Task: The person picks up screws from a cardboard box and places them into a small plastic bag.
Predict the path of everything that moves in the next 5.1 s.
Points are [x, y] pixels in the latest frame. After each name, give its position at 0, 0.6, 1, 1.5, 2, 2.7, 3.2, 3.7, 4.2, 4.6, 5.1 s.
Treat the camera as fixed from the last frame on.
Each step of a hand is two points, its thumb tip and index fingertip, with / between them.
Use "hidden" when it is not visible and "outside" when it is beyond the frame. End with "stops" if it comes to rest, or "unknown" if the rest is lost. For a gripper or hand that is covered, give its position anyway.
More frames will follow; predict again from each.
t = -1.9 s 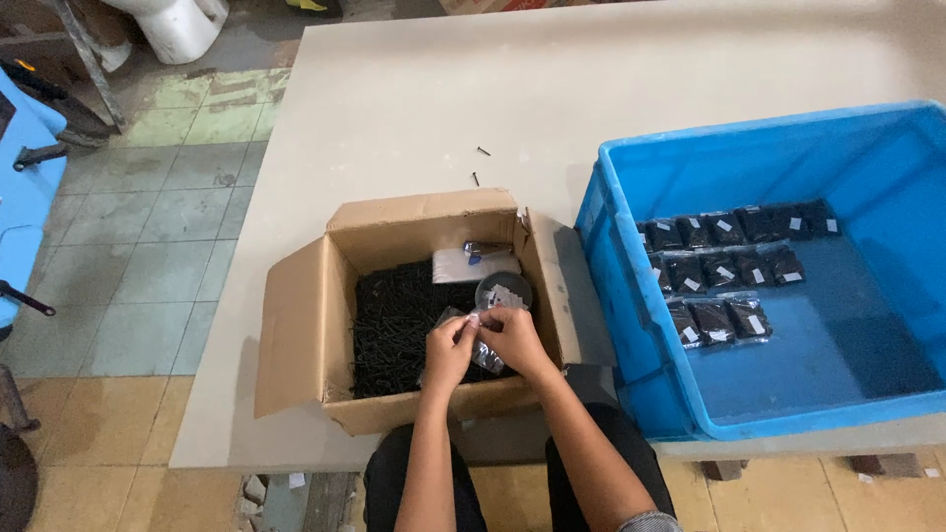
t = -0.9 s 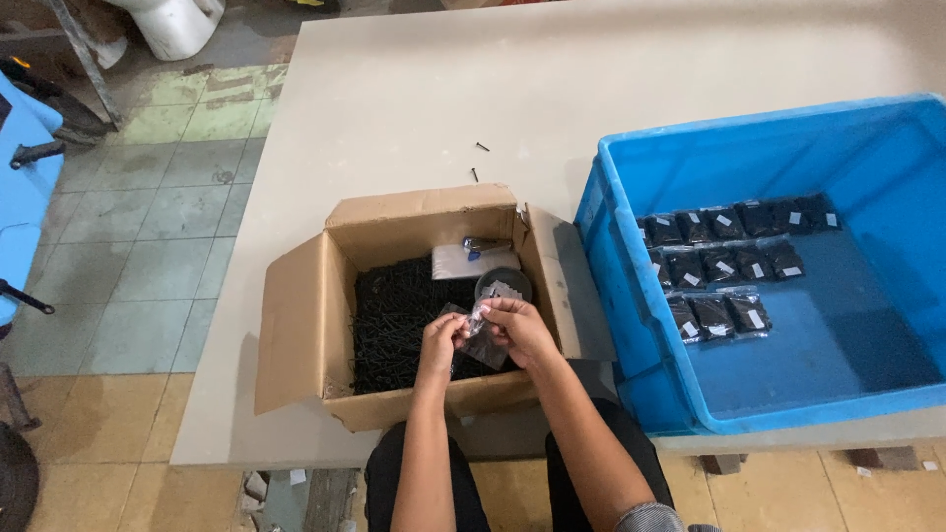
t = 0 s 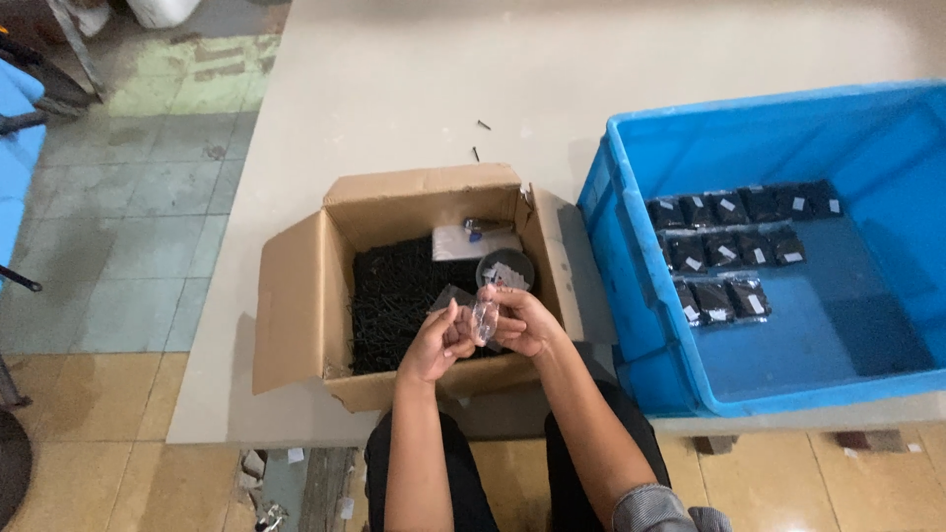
small clear plastic bag: [479, 318] [477, 308] [487, 294] [483, 293] [473, 297] [468, 279] [460, 281] [466, 282] stops
left hand: [456, 300]/[470, 327] [459, 297]/[475, 289] [457, 297]/[453, 291] [483, 321]/[463, 287] [461, 306]/[470, 294] [465, 300]/[462, 290] [450, 299]/[456, 303] [451, 302]/[457, 304] [449, 294]/[436, 287] [420, 293]/[421, 295] [455, 297]/[455, 298]
right hand: [486, 291]/[481, 296] [476, 314]/[468, 307] [485, 311]/[492, 282] [480, 301]/[491, 287] [478, 303]/[485, 299] [471, 301]/[488, 263] [472, 306]/[483, 266] [469, 307]/[480, 266] [465, 319]/[467, 278] [471, 306]/[485, 264] [470, 306]/[483, 277]

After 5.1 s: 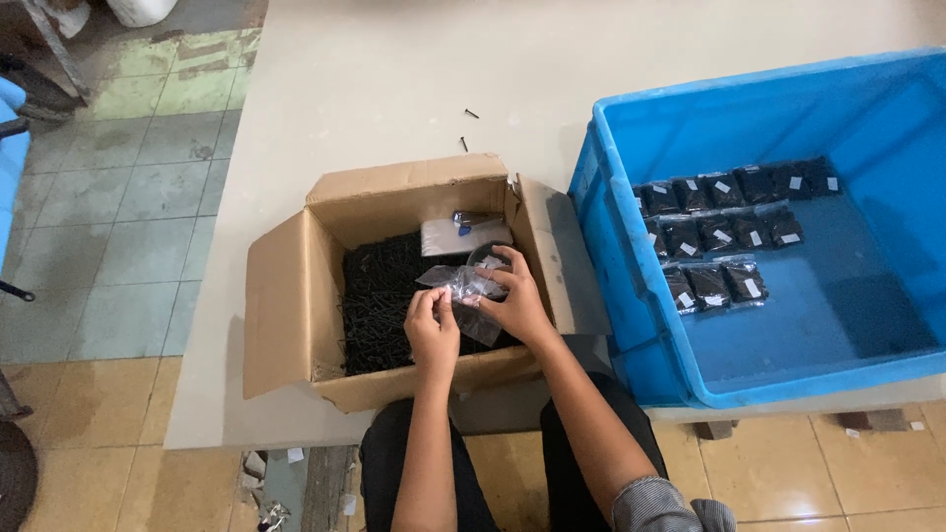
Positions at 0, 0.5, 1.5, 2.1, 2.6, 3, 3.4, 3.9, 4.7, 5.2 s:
small clear plastic bag: [457, 282] [447, 283] [442, 281] [464, 274] [434, 289] [435, 285] [438, 286] [439, 287] [452, 289] [460, 295]
left hand: [446, 290]/[446, 292] [428, 297]/[435, 298] [421, 283]/[451, 303] [424, 284]/[431, 287] [441, 290]/[440, 291] [434, 289]/[430, 289] [437, 290]/[433, 289] [438, 289]/[432, 290] [443, 292]/[431, 298] [432, 290]/[417, 287]
right hand: [462, 299]/[473, 269] [458, 306]/[468, 270] [458, 311]/[462, 267] [475, 300]/[483, 256] [454, 320]/[455, 274] [457, 306]/[456, 283] [459, 306]/[459, 269] [454, 316]/[460, 272] [466, 295]/[468, 292] [482, 291]/[472, 273]

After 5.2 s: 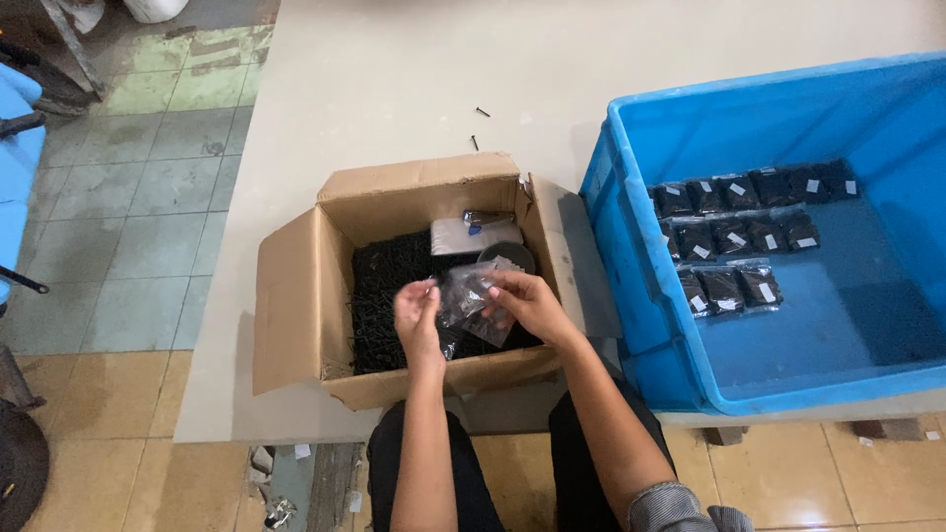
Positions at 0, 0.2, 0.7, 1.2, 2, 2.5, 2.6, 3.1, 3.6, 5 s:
small clear plastic bag: [466, 293] [468, 301] [466, 304] [466, 304] [456, 274] [454, 279] [453, 281] [447, 301] [451, 299] [473, 282]
left hand: [437, 287]/[423, 284] [477, 309]/[459, 274] [481, 308]/[483, 304] [482, 305]/[485, 300] [447, 292]/[452, 280] [456, 294]/[452, 294] [464, 297]/[457, 294] [433, 287]/[431, 284] [460, 297]/[436, 279] [463, 301]/[466, 303]
right hand: [487, 289]/[478, 271] [483, 303]/[479, 303] [482, 301]/[476, 301] [485, 304]/[486, 301] [473, 304]/[474, 296] [473, 303]/[480, 296] [471, 306]/[477, 288] [468, 311]/[469, 305] [473, 315]/[470, 310] [493, 290]/[500, 285]

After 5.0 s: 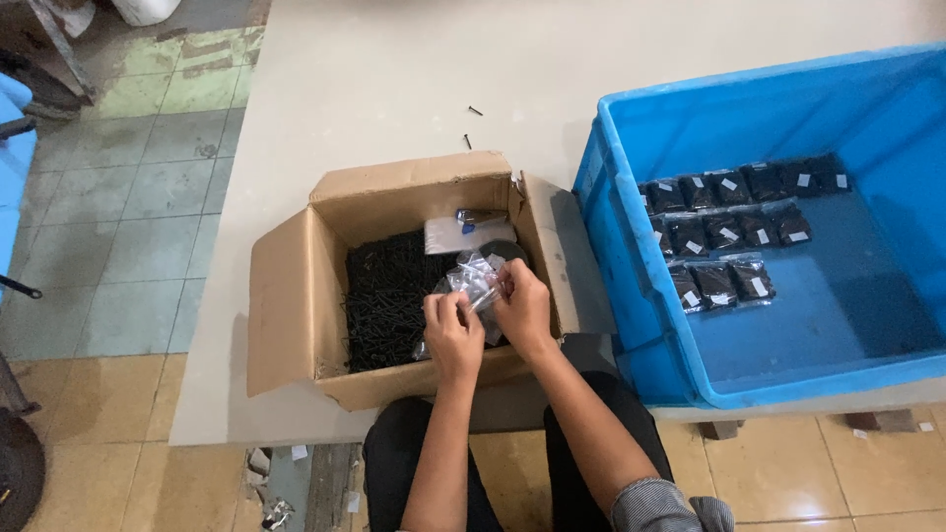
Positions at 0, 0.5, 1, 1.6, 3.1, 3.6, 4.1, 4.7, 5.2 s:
small clear plastic bag: [471, 281] [463, 283] [439, 289] [438, 285] [392, 318] [379, 321] [377, 322] [377, 321] [396, 316]
left hand: [462, 299]/[465, 301] [466, 310]/[466, 314] [431, 290]/[434, 295] [434, 291]/[434, 300] [425, 308]/[387, 293] [412, 307]/[378, 298] [406, 304]/[378, 299] [406, 305]/[381, 302] [421, 309]/[390, 290]
right hand: [492, 288]/[499, 283] [492, 293]/[494, 295] [470, 297]/[488, 295] [459, 307]/[469, 270] [416, 305]/[421, 306] [420, 326]/[420, 322] [429, 326]/[427, 316] [427, 327]/[422, 321] [456, 296]/[457, 287]

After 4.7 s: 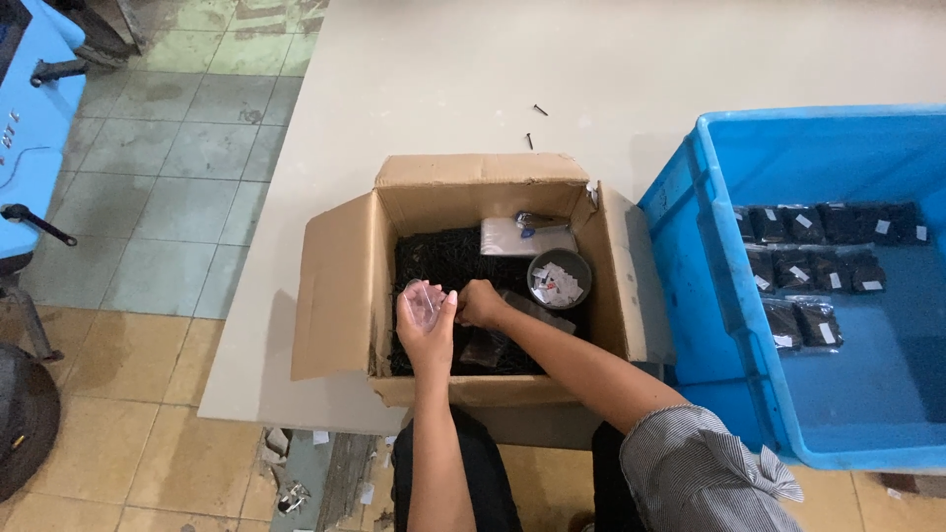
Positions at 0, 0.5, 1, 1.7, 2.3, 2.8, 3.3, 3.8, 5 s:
small clear plastic bag: [424, 304] [447, 302] [486, 312] [503, 322] [502, 326] [491, 311] [429, 297] [486, 303] [508, 293]
black screw: hidden [515, 278] [496, 308] [529, 309] [531, 310] [524, 293] hidden hidden hidden
left hand: [456, 292]/[429, 285] [473, 298]/[444, 274] [485, 312]/[482, 281] [490, 310]/[502, 294] [509, 314]/[509, 304] [490, 307]/[494, 291] [420, 302]/[421, 284] [474, 299]/[483, 283] [493, 302]/[493, 282]
right hand: [459, 316]/[454, 309] [509, 288]/[510, 280] [495, 317]/[500, 305] [525, 325]/[522, 316] [531, 320]/[530, 326] [533, 287]/[525, 298] [545, 269]/[533, 289] [515, 310]/[511, 298] [536, 304]/[536, 300]

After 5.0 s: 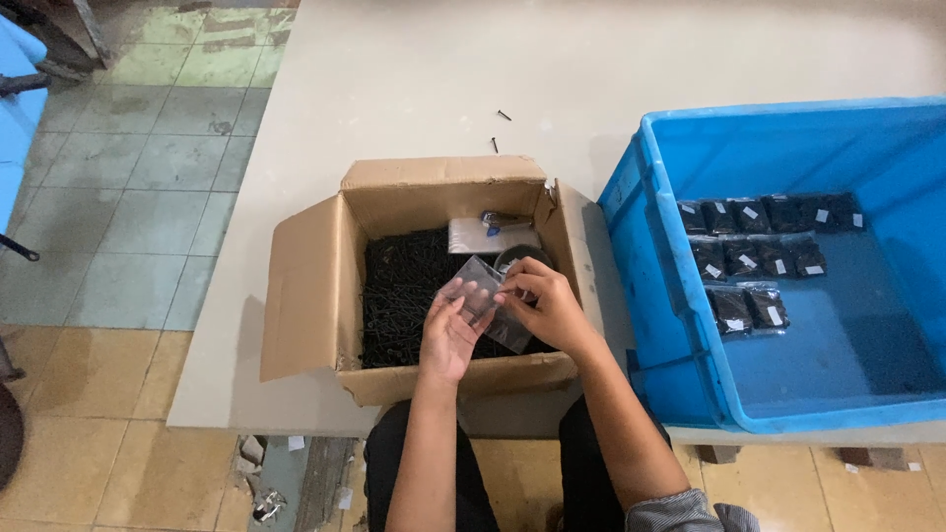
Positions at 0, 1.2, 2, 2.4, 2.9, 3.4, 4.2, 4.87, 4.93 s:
small clear plastic bag: [473, 290] [398, 291] [396, 295] [397, 296] [399, 296] [448, 295] [457, 296] stops
left hand: [461, 299]/[461, 280] [366, 298]/[378, 287] [363, 300]/[375, 287] [364, 300]/[375, 288] [367, 301]/[379, 290] [412, 295]/[436, 284] [420, 294]/[446, 284] [427, 294]/[455, 280] [425, 294]/[453, 280]
right hand: [498, 298]/[498, 294] [456, 301]/[453, 303] [438, 292]/[442, 293] [440, 309]/[443, 306] [448, 303]/[454, 302] [528, 283]/[524, 288] [515, 287]/[511, 285] stops

